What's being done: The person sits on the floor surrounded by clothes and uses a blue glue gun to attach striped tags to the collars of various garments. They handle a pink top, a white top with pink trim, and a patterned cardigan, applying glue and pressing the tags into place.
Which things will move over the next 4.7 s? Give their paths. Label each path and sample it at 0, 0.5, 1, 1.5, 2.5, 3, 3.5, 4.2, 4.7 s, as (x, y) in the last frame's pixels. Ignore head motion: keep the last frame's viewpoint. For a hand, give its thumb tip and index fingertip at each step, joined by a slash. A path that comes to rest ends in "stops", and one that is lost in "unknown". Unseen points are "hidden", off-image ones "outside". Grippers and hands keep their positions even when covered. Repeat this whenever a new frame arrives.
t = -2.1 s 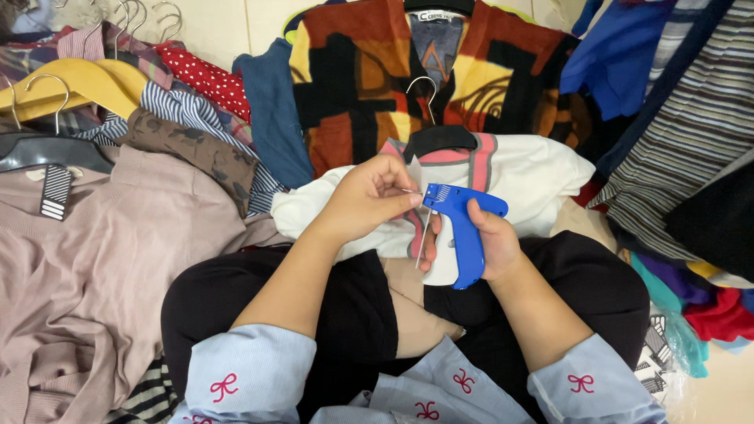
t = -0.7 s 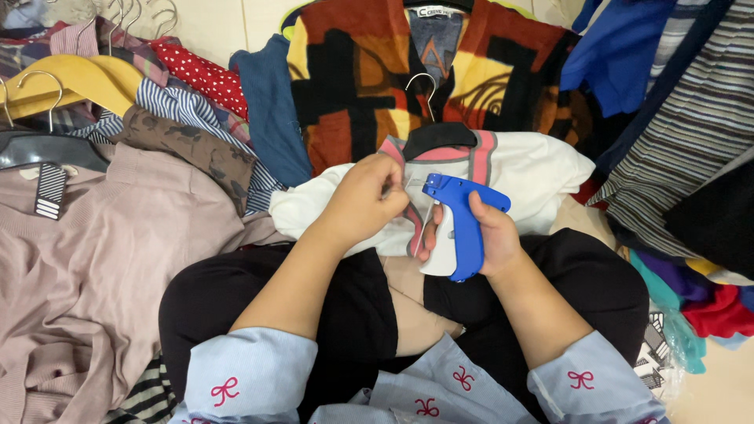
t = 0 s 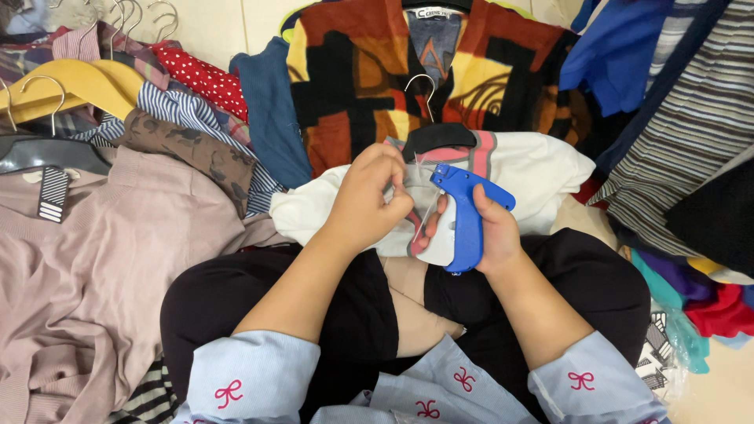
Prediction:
blue tagging gun: (464, 214) (456, 222) (453, 225) (456, 225) (467, 211) (472, 212) (469, 204) (458, 192) (460, 185)
black-and-white striped tag: hidden hidden (387, 183) (391, 195) (419, 237) (430, 238) (423, 225) (406, 218) (417, 220)
left hand: (404, 196)/(397, 195) (383, 185)/(386, 180) (369, 165)/(369, 161) (370, 167)/(372, 162) (406, 203)/(414, 198) (413, 201)/(421, 197) (427, 220)/(431, 206) (413, 211)/(418, 201) (418, 209)/(420, 200)
right hand: (480, 191)/(436, 216) (469, 199)/(429, 228) (464, 205)/(427, 233) (467, 205)/(430, 231) (425, 245)/(437, 199) (430, 241)/(443, 219) (428, 231)/(440, 212) (458, 195)/(478, 181) (432, 218)/(430, 217)

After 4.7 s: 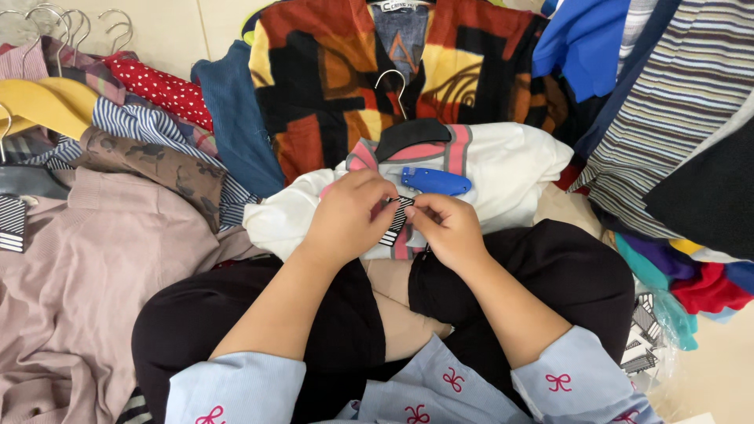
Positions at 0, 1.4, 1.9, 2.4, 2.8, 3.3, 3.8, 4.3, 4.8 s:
black-and-white striped tag: (396, 221) (393, 230) (394, 230) (398, 232) (411, 221) (415, 226) stops
left hand: (396, 211)/(397, 202) (395, 216)/(395, 207) (394, 212)/(400, 205) (398, 218)/(402, 212) (402, 225)/(406, 212) (406, 225)/(410, 212) (408, 223)/(412, 210) (406, 222)/(409, 212) (403, 222)/(408, 216)

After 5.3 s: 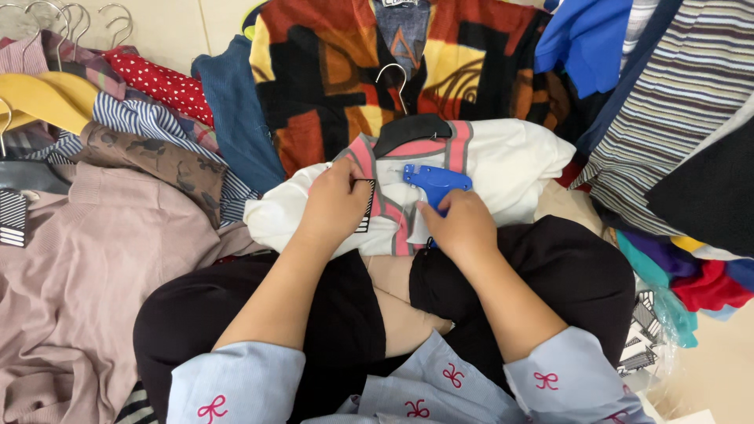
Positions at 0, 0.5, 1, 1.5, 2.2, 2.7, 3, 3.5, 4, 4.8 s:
blue tagging gun: (437, 187) (447, 180) (432, 182) (423, 191) (444, 213) stops
white pink-trimmed top on hanger: (401, 194) (401, 194) (401, 194) (401, 194) (399, 190) (390, 188) (388, 190) stops
black-and-white striped tag: (365, 206) (349, 184) (370, 190) (382, 197) (403, 197) (396, 201) stops
left hand: (364, 190)/(363, 189) (337, 168)/(338, 157) (367, 177)/(366, 170) (378, 184)/(375, 180) (378, 186)/(371, 175) (349, 165)/(343, 160) (346, 156)/(356, 153) (359, 189)/(375, 156) (353, 176)/(374, 162) (366, 180)/(351, 174)
right hand: (422, 212)/(443, 218) (416, 218)/(452, 207) (407, 214)/(435, 202) (407, 220)/(422, 196) (430, 195)/(423, 216) (430, 201)/(417, 227) (437, 207)/(414, 232) (438, 207)/(412, 230) (430, 205)/(413, 209) (423, 207)/(415, 210)

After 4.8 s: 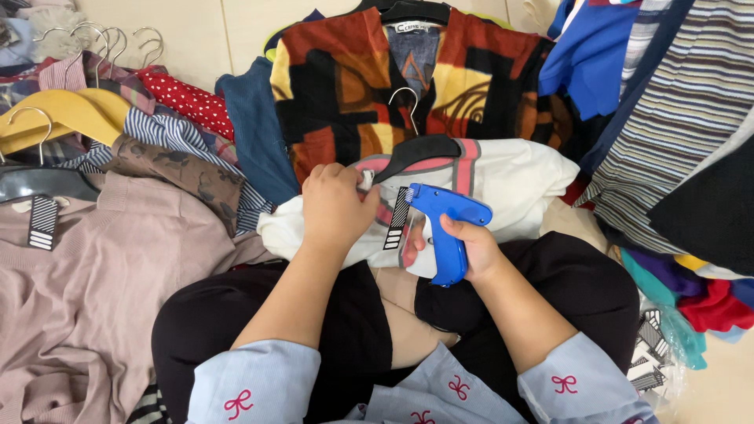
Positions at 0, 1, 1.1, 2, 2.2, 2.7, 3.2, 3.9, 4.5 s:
blue tagging gun: (444, 230) (445, 231) (445, 231) (436, 232) (434, 229) (427, 223) stops
white pink-trimmed top on hanger: (391, 206) (390, 210) (390, 210) (408, 216) (408, 213) (400, 210) (402, 213) stops
left hand: (373, 196)/(359, 190) (382, 198)/(386, 193) (382, 198)/(386, 193) (387, 203)/(388, 199) (384, 203)/(385, 198) (390, 204)/(391, 199) (392, 202)/(392, 196) (397, 218)/(397, 194) (393, 207)/(395, 198)
right hand: (427, 223)/(420, 225) (433, 222)/(415, 222) (439, 221)/(409, 228) (436, 218)/(404, 230) (434, 216)/(406, 225) (422, 208)/(405, 217) (436, 203)/(404, 222) (421, 202)/(401, 221) (431, 204)/(412, 228)

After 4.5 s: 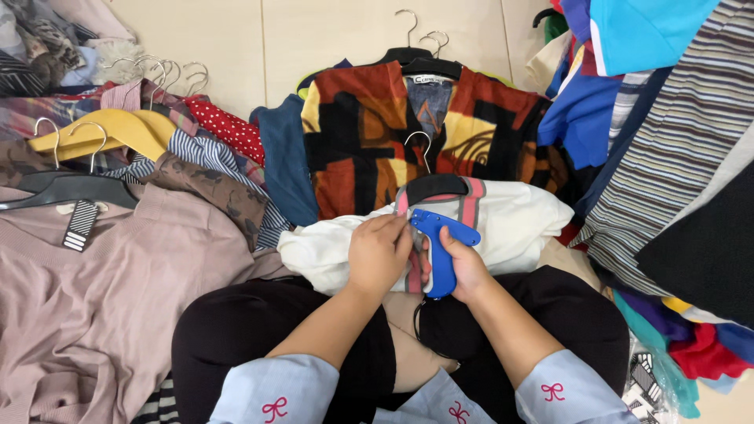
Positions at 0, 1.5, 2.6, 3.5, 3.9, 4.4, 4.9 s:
blue tagging gun: (439, 247) (561, 373) (579, 377) stops
white pink-trimmed top on hanger: (419, 240) (434, 259) (431, 302) (437, 303) (440, 304) (435, 310) (408, 286)
left hand: (409, 233)/(411, 225) (360, 250)/(355, 235) (232, 266)/(242, 268) (317, 265)/(329, 258) (334, 277)/(347, 266) (400, 359)/(361, 257) (363, 337)/(334, 265)
right hand: (444, 232)/(425, 253) (564, 388)/(596, 362) (619, 277)/(633, 268) (634, 284)/(639, 286) (602, 282)/(597, 266) (648, 343)/(660, 336) (686, 331)/(723, 320)

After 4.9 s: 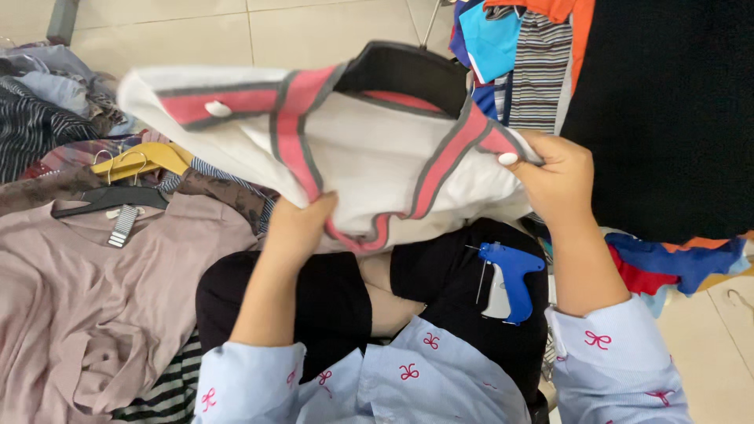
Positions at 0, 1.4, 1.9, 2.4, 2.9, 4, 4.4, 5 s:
white pink-trimmed top on hanger: (353, 165) (150, 271) (129, 319) (96, 345) (108, 315) (106, 296) (120, 298) (120, 298)
patterned orange-black cardigan on hanger: (372, 140) (372, 140) (372, 140) (372, 140) (372, 140) (357, 176) (368, 179) (372, 169)
left hand: (334, 205)/(314, 176) outside (60, 403)/(22, 402) (240, 282)/(237, 280) (267, 324)/(272, 307) (169, 338)/(155, 327) (266, 269)/(254, 258) (369, 246)/(363, 241)
right hand: (494, 160)/(504, 148) (275, 165)/(273, 145) (151, 206)/(165, 183) (311, 285)/(313, 264) (315, 285)/(312, 274) (326, 305)/(326, 290) (379, 268)/(379, 263) (374, 234)/(381, 235)

